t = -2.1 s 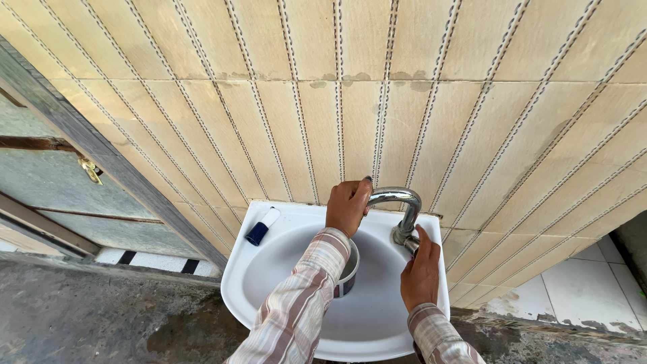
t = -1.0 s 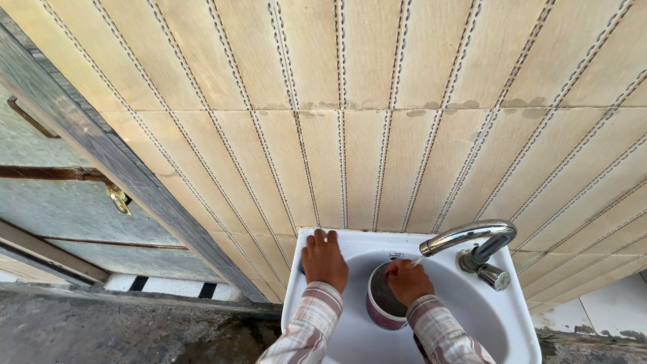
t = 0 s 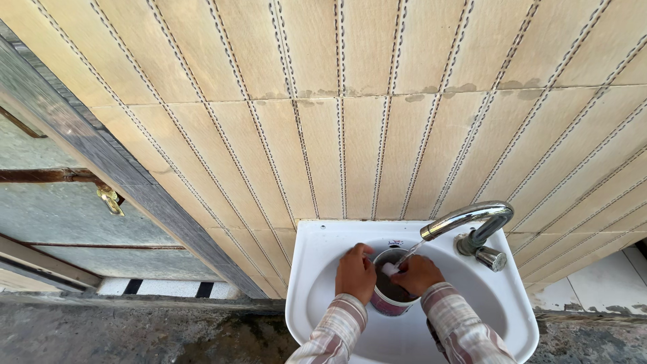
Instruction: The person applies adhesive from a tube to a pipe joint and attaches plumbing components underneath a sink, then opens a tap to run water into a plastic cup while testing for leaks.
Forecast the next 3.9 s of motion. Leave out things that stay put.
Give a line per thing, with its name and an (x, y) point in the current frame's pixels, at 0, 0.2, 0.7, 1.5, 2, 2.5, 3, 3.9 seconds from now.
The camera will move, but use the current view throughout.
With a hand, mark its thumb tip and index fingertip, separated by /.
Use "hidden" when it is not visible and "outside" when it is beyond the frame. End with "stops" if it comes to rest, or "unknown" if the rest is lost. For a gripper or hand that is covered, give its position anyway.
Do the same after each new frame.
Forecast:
small blue-handled brush with white bristles: (394, 270) (386, 277) (398, 272) (422, 262) (405, 294) (419, 296) (406, 327) (413, 325)
white and magenta plastic cup: (392, 284) (398, 279) (398, 280) (371, 285) (375, 281) stops
left hand: (367, 262)/(371, 254) (375, 267)/(372, 256) (376, 275)/(372, 261) (349, 269)/(347, 261) (352, 275)/(347, 261) (355, 273)/(350, 266) (359, 273)/(354, 266) (360, 272)/(356, 266)
right hand: (394, 278)/(403, 273) (389, 283)/(394, 275) (390, 292)/(392, 286) (415, 256)/(419, 258) (403, 300)/(398, 292) (419, 301)/(409, 290) (414, 329)/(404, 325) (418, 333)/(412, 324)

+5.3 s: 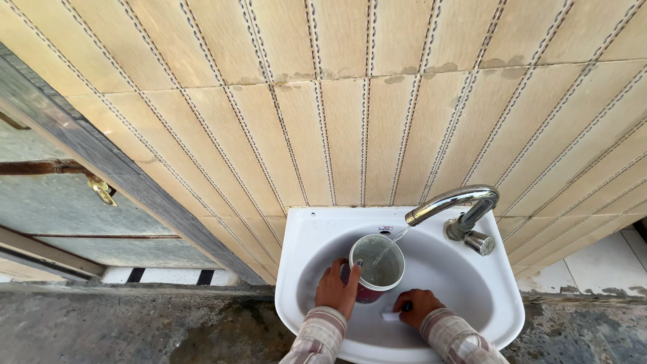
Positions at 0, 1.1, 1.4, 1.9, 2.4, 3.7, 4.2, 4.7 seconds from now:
small blue-handled brush with white bristles: (398, 311) (371, 265) (376, 305) (358, 314) (361, 313) (390, 307) (405, 303) (437, 298)
white and magenta plastic cup: (376, 268) (399, 268) stops
left hand: (357, 269)/(345, 261) (334, 279)/(341, 278) (338, 281)/(349, 288) (332, 285)/(331, 284) (331, 285)/(331, 287) (330, 283)/(329, 286) stops
right hand: (402, 318)/(395, 311) (373, 255)/(366, 257) (376, 322)/(368, 311) (361, 325)/(341, 314) (360, 319)/(353, 313) (398, 315)/(392, 311) (414, 309)/(401, 303) (444, 305)/(437, 299)

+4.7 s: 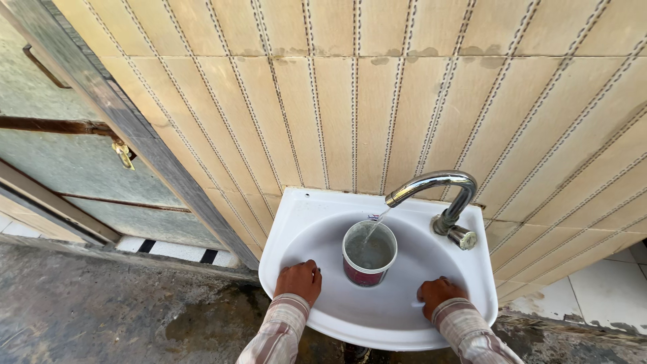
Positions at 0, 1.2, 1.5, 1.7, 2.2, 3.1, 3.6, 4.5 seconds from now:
small blue-handled brush with white bristles: (422, 300) hidden hidden hidden (366, 250) (365, 244) (459, 225) (492, 210)
white and magenta plastic cup: (369, 253) (371, 251) (368, 251) (369, 252) (369, 254) (367, 256) (383, 262) (383, 262)
left hand: (316, 272)/(312, 274) (350, 284)/(349, 242) (350, 286)/(348, 244) (350, 287)/(348, 245) (348, 284)/(346, 242) (348, 286)/(347, 241) (356, 255)/(353, 214) (462, 165)/(458, 177)
right hand: (427, 308)/(422, 302) (425, 241)/(424, 221) (399, 237)/(399, 216) (420, 240)/(419, 218) (367, 259)/(364, 250) (366, 252)/(360, 241) (464, 231)/(459, 214) (494, 211)/(494, 196)

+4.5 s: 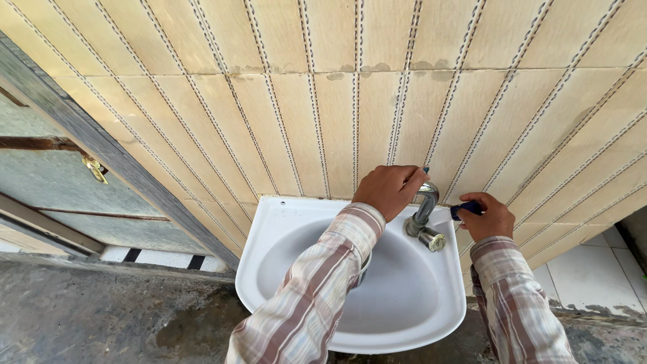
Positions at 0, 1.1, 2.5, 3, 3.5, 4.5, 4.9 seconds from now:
small blue-handled brush with white bristles: (461, 211) (447, 216) (453, 217) (449, 222) (435, 223) (439, 227) (454, 225)
left hand: (422, 173)/(421, 184) (422, 173)/(412, 183) stops
right hand: (462, 212)/(463, 198) (445, 224)/(445, 207) (450, 220)/(449, 207) (440, 224)/(440, 216) (439, 217)/(447, 211) (437, 233)/(434, 222) (450, 227)/(450, 215)

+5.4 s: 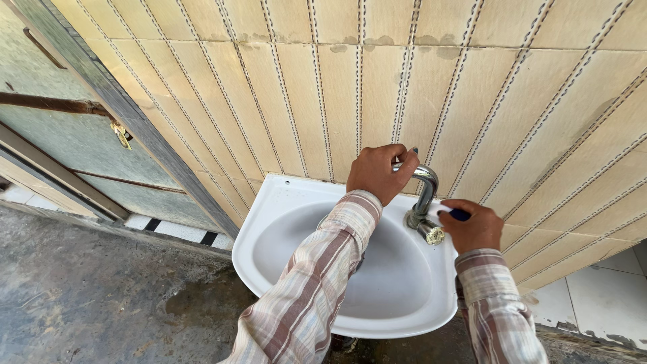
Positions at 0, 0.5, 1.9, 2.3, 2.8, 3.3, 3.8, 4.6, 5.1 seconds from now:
small blue-handled brush with white bristles: (450, 211) (448, 213) (342, 243) (307, 192) (407, 147) (437, 219) (466, 219) (456, 223) (453, 222)
left hand: (415, 154)/(406, 167) (417, 155)/(409, 166) (320, 206)/(332, 205) (319, 209)/(329, 209) (377, 189)/(380, 174) (371, 233)/(380, 230) (424, 233)/(427, 240) (431, 218)/(432, 231) (430, 224)/(434, 228)
right hand: (441, 215)/(445, 204) (439, 214)/(441, 204) (334, 236)/(339, 234) (302, 196)/(306, 187) (400, 147)/(402, 145) (429, 221)/(435, 206) (461, 222)/(469, 205) (451, 228)/(463, 207) (447, 228)/(461, 207)

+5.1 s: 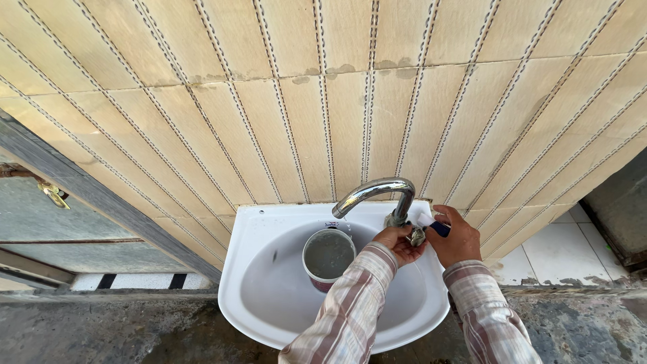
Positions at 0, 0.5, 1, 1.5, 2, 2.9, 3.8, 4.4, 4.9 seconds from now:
small blue-handled brush with white bristles: (433, 223) (438, 223) (426, 214) (425, 210) (423, 205) (422, 210) (441, 223) (442, 221) (381, 252)
left hand: (409, 226)/(413, 230) (409, 230)/(401, 236) (431, 149)/(418, 141) (397, 168)/(401, 176) (395, 170)/(400, 176) (392, 167)/(392, 181) (388, 166)/(392, 176) stops
right hand: (429, 230)/(437, 208) (431, 228)/(441, 208) (420, 222)/(419, 215) (419, 206)/(418, 202) (416, 214)/(413, 204) (420, 214)/(411, 208) (436, 222)/(431, 224) (435, 226)/(436, 214) (377, 252)/(379, 239)

